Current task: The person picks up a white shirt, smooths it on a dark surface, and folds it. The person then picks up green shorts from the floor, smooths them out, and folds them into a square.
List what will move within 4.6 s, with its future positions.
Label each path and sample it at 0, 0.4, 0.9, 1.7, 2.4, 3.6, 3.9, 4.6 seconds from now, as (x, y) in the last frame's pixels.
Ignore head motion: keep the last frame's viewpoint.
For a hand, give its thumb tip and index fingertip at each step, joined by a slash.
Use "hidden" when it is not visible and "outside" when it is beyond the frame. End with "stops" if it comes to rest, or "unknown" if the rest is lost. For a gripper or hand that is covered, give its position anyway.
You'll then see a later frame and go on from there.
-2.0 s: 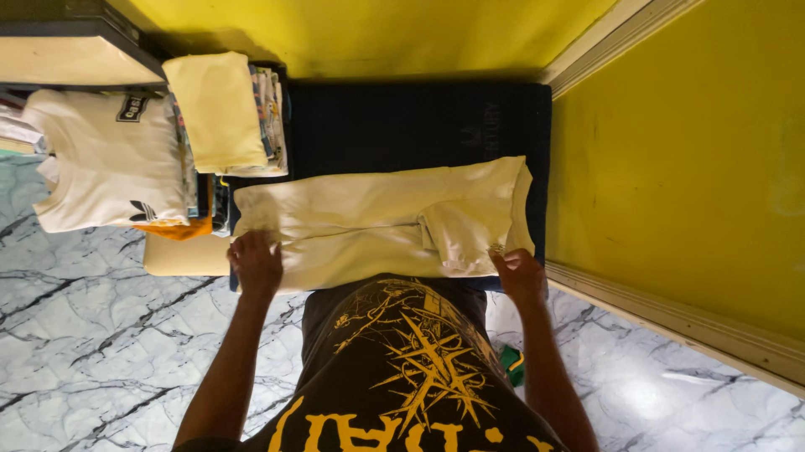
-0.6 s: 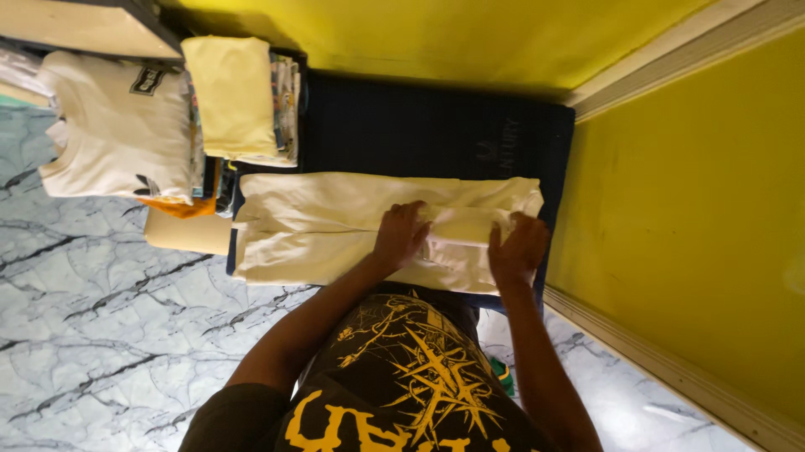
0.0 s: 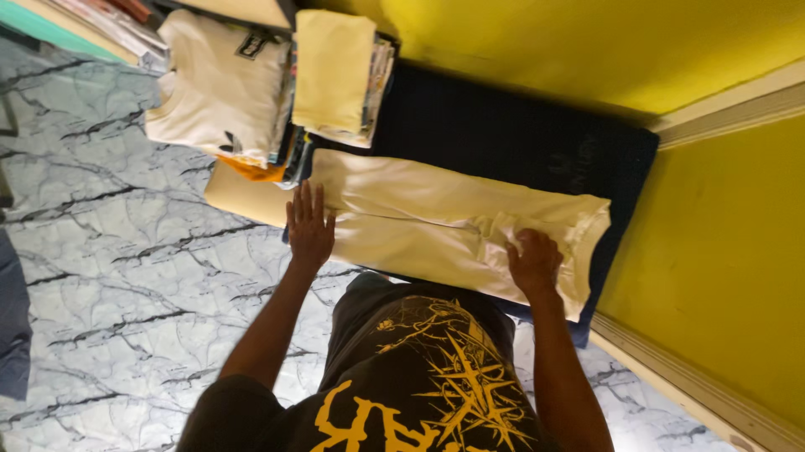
left hand: (334, 214)/(318, 185) (304, 248)/(288, 246) (306, 238)/(303, 241) (300, 211)/(316, 220) (321, 210)/(308, 188) (316, 162)/(318, 145) (321, 164)/(311, 158) (326, 150)/(327, 167)
right hand: (510, 246)/(518, 236) (449, 248)/(457, 236) (350, 233)/(358, 208) (317, 221)/(326, 199) (330, 203)/(322, 174) (383, 171)/(389, 149) (387, 174)/(391, 156) (381, 174)/(391, 156)

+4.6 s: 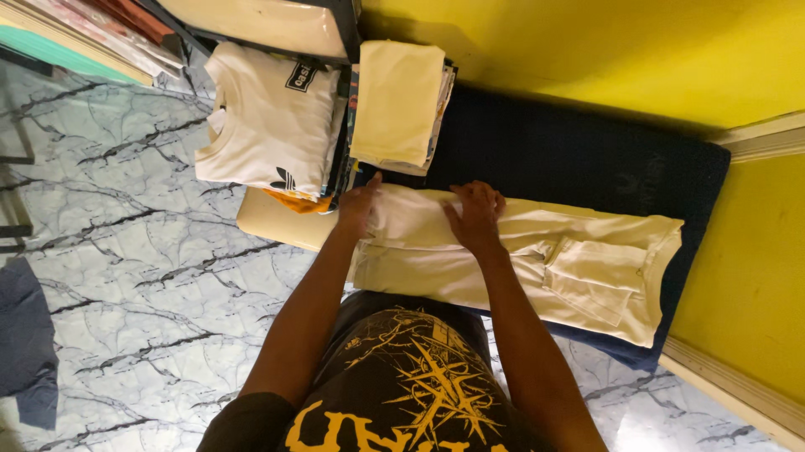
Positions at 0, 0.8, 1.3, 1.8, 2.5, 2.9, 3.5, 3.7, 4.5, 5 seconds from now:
white shirt: (516, 257) (515, 255) (514, 256) (521, 257) (521, 258) (530, 263) (558, 273) (562, 275) (569, 263) (563, 272)
left hand: (377, 180)/(378, 197) (368, 203)/(340, 196) (383, 261)/(343, 252) (386, 258)/(344, 254) (381, 243)/(372, 253) (400, 252)/(389, 236) (462, 271)/(463, 251) (464, 250)/(470, 226) (537, 206)/(537, 195) (519, 227)/(534, 203)
right hand: (444, 207)/(453, 188) (412, 252)/(418, 223) (403, 259)/(403, 231) (390, 254)/(387, 234) (398, 240)/(400, 238) (406, 232)/(410, 216) (513, 266)/(513, 248) (514, 267)/(538, 250) (514, 313)/(534, 315) (511, 313)/(521, 312)

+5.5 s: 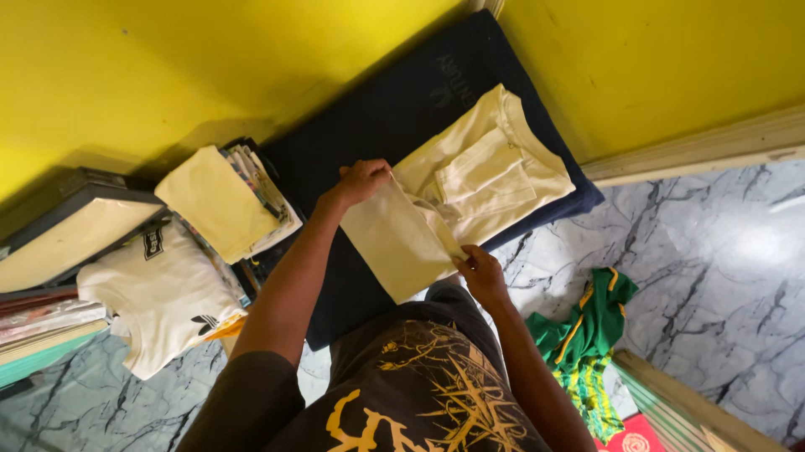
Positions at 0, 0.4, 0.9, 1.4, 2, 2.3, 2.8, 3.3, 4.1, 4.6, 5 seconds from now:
white shirt: (455, 195) (451, 182) (455, 181) (456, 177) (455, 182) (430, 194) (428, 202) (459, 180) (465, 164) (412, 181) (416, 178)
left hand: (388, 173)/(389, 175) (391, 171)/(392, 171) (399, 162)/(384, 164) (370, 160)/(348, 152) (348, 195)/(340, 202) (323, 197)/(315, 201) (361, 202)/(356, 192) (452, 117)/(438, 118) (444, 121)/(431, 116) (370, 237)/(377, 225) (374, 217)/(365, 221)
right hand: (455, 259)/(459, 249) (461, 248)/(460, 241) (457, 244)/(463, 233) (444, 251)/(461, 240) (397, 285)/(401, 277) (374, 292)/(374, 282) (402, 281)/(401, 279) (527, 202)/(518, 202) (517, 190)/(521, 185) (475, 213)/(460, 198) (472, 199)/(479, 194)

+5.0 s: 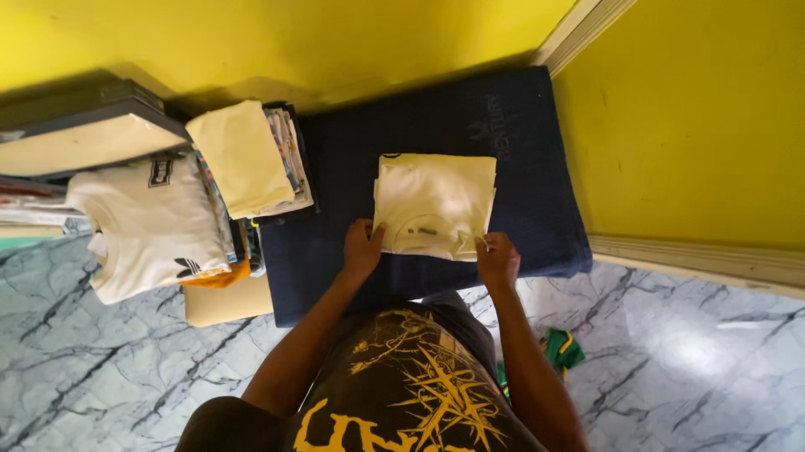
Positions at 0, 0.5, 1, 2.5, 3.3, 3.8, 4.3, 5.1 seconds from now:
white shirt: (435, 205) (440, 210) (440, 206) (438, 200) (433, 210) (438, 214) (431, 212) (401, 290)
left hand: (382, 226)/(373, 226) (390, 196)/(367, 194) (393, 163)/(390, 167) (431, 237)/(416, 203) (395, 232)/(361, 225) (435, 241)/(435, 260) (436, 240)/(442, 241) (390, 314)/(357, 279)
right hand: (479, 242)/(487, 240) (491, 214)/(505, 219) (493, 168)/(497, 171) (431, 209)/(436, 173) (451, 193)/(479, 148) (474, 203)/(497, 176) (466, 223)/(456, 217) (432, 251)/(408, 259)

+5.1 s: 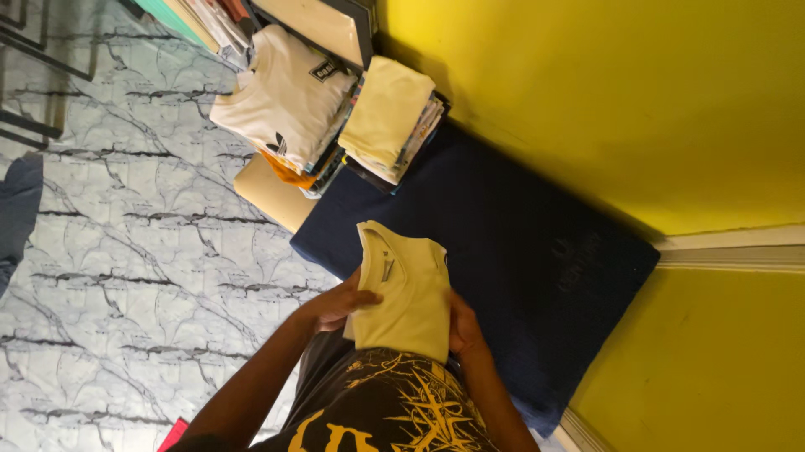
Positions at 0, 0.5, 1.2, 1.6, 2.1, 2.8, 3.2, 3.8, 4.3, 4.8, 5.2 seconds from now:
white shirt: (402, 295) (310, 168) (291, 92) (287, 86) (295, 85) (286, 87) stops
left hand: (381, 302)/(380, 257) (246, 159)/(263, 121) (242, 80)/(229, 39) (259, 100)/(249, 61) (269, 102)/(256, 63) (240, 205)/(215, 174) (199, 292)/(163, 286) (242, 417)/(246, 425) outside outside outside
right hand: (449, 290)/(426, 280) (329, 172)/(350, 150) (280, 93)/(322, 76) (251, 91)/(270, 56) (261, 98)/(280, 62) (253, 196)/(260, 183) (233, 241)/(231, 230) (164, 407)/(156, 404) outside outside outside

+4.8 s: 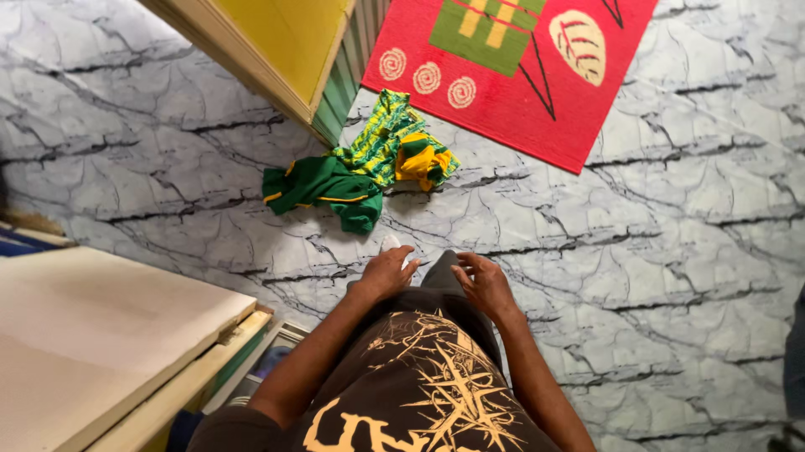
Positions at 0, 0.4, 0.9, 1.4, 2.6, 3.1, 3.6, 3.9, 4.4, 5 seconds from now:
plain green shorts: (358, 218) (358, 218) (358, 218) (358, 218) (358, 218) (399, 209) (432, 228) (378, 249) (348, 366) outside
green garment with yellow stripe: (314, 185) (314, 185) (314, 185) (314, 185) (336, 172) (342, 208) stops
left hand: (418, 262)/(411, 249) (388, 254)/(381, 246) (382, 212)/(371, 205) (374, 207)/(373, 213) (363, 158)/(367, 163) (367, 157)/(370, 160) (424, 263)/(414, 252) (392, 277)/(382, 279) outside outside
right hand: (454, 268)/(458, 257) (429, 228)/(432, 223) (401, 207)/(404, 206) (387, 191)/(389, 192) (376, 209)/(372, 207) (393, 192)/(386, 187) (420, 182)/(393, 209) (347, 232)/(338, 250) (312, 401)/(284, 412) outside

